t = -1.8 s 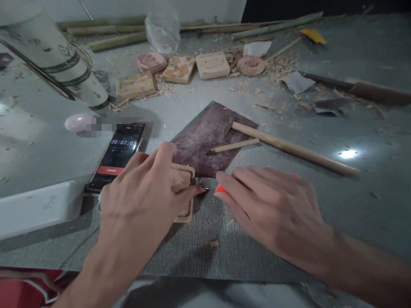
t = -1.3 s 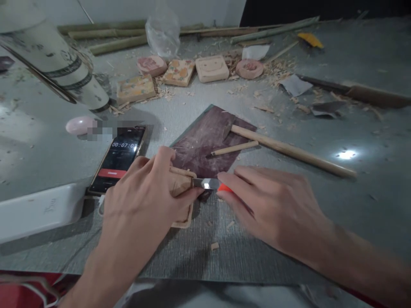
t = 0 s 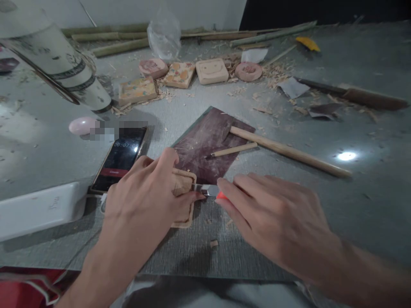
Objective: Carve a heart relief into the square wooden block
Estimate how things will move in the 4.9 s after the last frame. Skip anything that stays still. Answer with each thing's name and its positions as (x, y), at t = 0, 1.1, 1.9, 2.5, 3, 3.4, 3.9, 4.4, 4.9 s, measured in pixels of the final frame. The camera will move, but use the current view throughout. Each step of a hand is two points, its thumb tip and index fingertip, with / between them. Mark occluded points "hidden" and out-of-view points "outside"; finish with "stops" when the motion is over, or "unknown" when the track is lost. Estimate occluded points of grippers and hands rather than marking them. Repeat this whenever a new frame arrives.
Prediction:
square wooden block with heart relief: (181, 194) (180, 194) (180, 195) (180, 196) (179, 197) (187, 202) (211, 207) (219, 190) (220, 203)
orange and black utility knife: (223, 195) (224, 195) (229, 193) (224, 196) (226, 191) (267, 168) (266, 176) (277, 172) (272, 179)
left hand: (185, 188)/(172, 174) (185, 185)/(171, 172) (189, 190)/(171, 174) (186, 186)/(172, 175) (193, 187)/(172, 172) (187, 162)/(178, 147) (192, 159)/(188, 140) (184, 162)/(175, 129) (193, 169)/(172, 131)
right hand: (230, 194)/(229, 201) (232, 191)/(227, 193) (227, 194)/(230, 194) (225, 195)/(227, 195) (226, 191)/(229, 192) (245, 162)/(239, 176) (227, 195)/(228, 186) (242, 187)/(249, 188) (249, 184)/(243, 186)

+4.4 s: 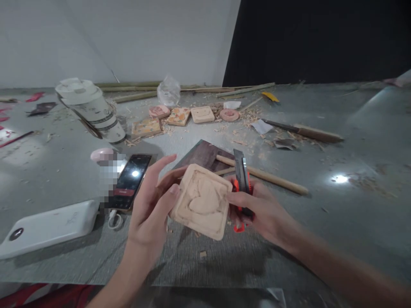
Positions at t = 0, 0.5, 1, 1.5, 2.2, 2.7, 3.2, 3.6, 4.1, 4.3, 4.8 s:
square wooden block with heart relief: (202, 201) (204, 211) (200, 207) (166, 214) (175, 209) (171, 212) (170, 211) stops
orange and black utility knife: (241, 188) (238, 192) (239, 191) (229, 191) (216, 197) (214, 198) (214, 196) (211, 197) (210, 205) (210, 208) (211, 215)
left hand: (179, 181)/(174, 160) (185, 186)/(172, 160) (212, 257)/(179, 161) (158, 188)/(176, 173) (183, 206)/(178, 174) (177, 208)/(174, 172) (174, 208)/(171, 172) (174, 207)/(170, 173) (174, 204)/(169, 172) stops
right hand: (218, 199)/(226, 201) (221, 196)/(221, 200) (214, 196)/(217, 190) (219, 192)/(236, 208) (213, 201)/(219, 202) (214, 202)/(219, 204) (213, 200)/(217, 203) (210, 201)/(217, 207) (209, 209)/(217, 213) (208, 212)/(217, 216) (211, 217)/(223, 233)

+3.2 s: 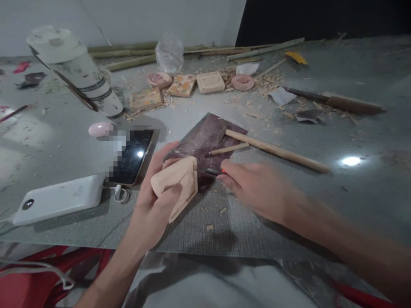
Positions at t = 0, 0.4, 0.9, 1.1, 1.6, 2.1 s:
square wooden block with heart relief: (175, 187) (175, 186) (174, 184) (174, 184) (174, 185) (119, 200)
orange and black utility knife: (222, 173) (219, 174) (218, 182) (217, 186) (219, 191) (217, 214)
right hand: (221, 177)/(225, 180) (217, 178)/(224, 184) (217, 186)/(225, 190) (216, 189)/(225, 193) (219, 194)/(231, 209) (215, 223)/(216, 218)

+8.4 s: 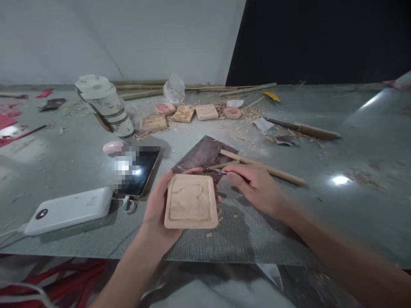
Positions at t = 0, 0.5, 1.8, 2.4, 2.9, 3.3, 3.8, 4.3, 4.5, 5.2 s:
square wooden block with heart relief: (191, 201) (194, 209) (200, 198) (215, 198) (208, 195) (209, 197) (211, 200) stops
orange and black utility knife: (227, 174) (230, 175) (239, 177) (245, 177) (231, 203) (232, 198) (231, 202) (230, 202) stops
left hand: (176, 167)/(202, 168) (179, 169)/(208, 169) (185, 191)/(186, 157) (227, 221)/(206, 177) (226, 217)/(204, 176) (225, 210)/(204, 179) (227, 210)/(208, 182) (225, 211)/(208, 181) (224, 210)/(207, 181) (222, 203)/(206, 184)
right hand: (225, 173)/(221, 180) (225, 173)/(221, 182) (217, 186)/(214, 182) (229, 182)/(231, 174) (232, 199)/(231, 202) (233, 197)/(233, 197) (233, 197)/(232, 199) (232, 196)/(232, 203) (233, 195)/(232, 203) (232, 192)/(232, 203)

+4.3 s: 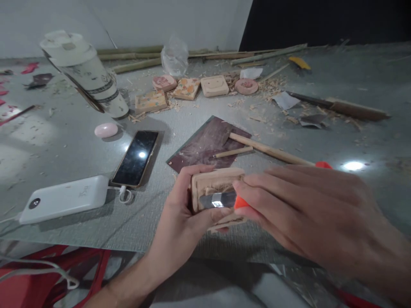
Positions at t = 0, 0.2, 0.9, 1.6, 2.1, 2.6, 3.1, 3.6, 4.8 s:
orange and black utility knife: (243, 200) (242, 199) (241, 198) (243, 195) (243, 196) (244, 198) (242, 197) (240, 195) (250, 185)
left hand: (236, 212)/(215, 173) (235, 211)/(214, 174) (232, 202)/(213, 176) (235, 210)/(211, 173) (232, 202)/(213, 175) (236, 205)/(211, 173) (235, 204)/(213, 174) (229, 199)/(211, 176) (230, 201)/(211, 174)
right hand: (246, 194)/(245, 201) (248, 193)/(245, 201) (247, 190)/(244, 201) (243, 192)/(244, 196) (242, 193)/(240, 193) (242, 196)/(241, 196) (244, 190)/(240, 195) (239, 193)/(240, 195) (245, 184)/(248, 186)

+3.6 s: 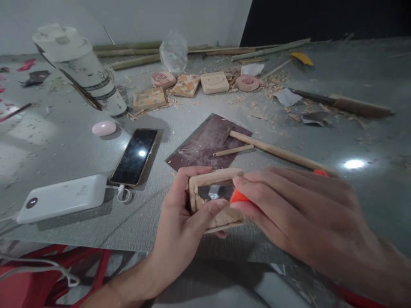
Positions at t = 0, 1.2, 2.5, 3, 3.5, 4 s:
orange and black utility knife: (241, 194) (251, 185) (240, 194) (237, 193) (237, 194) (244, 191)
right hand: (240, 192)/(240, 195) (245, 183)/(249, 185) (236, 193)/(237, 190) (234, 195)/(235, 189) (232, 194)/(232, 191) (234, 191)/(238, 192)

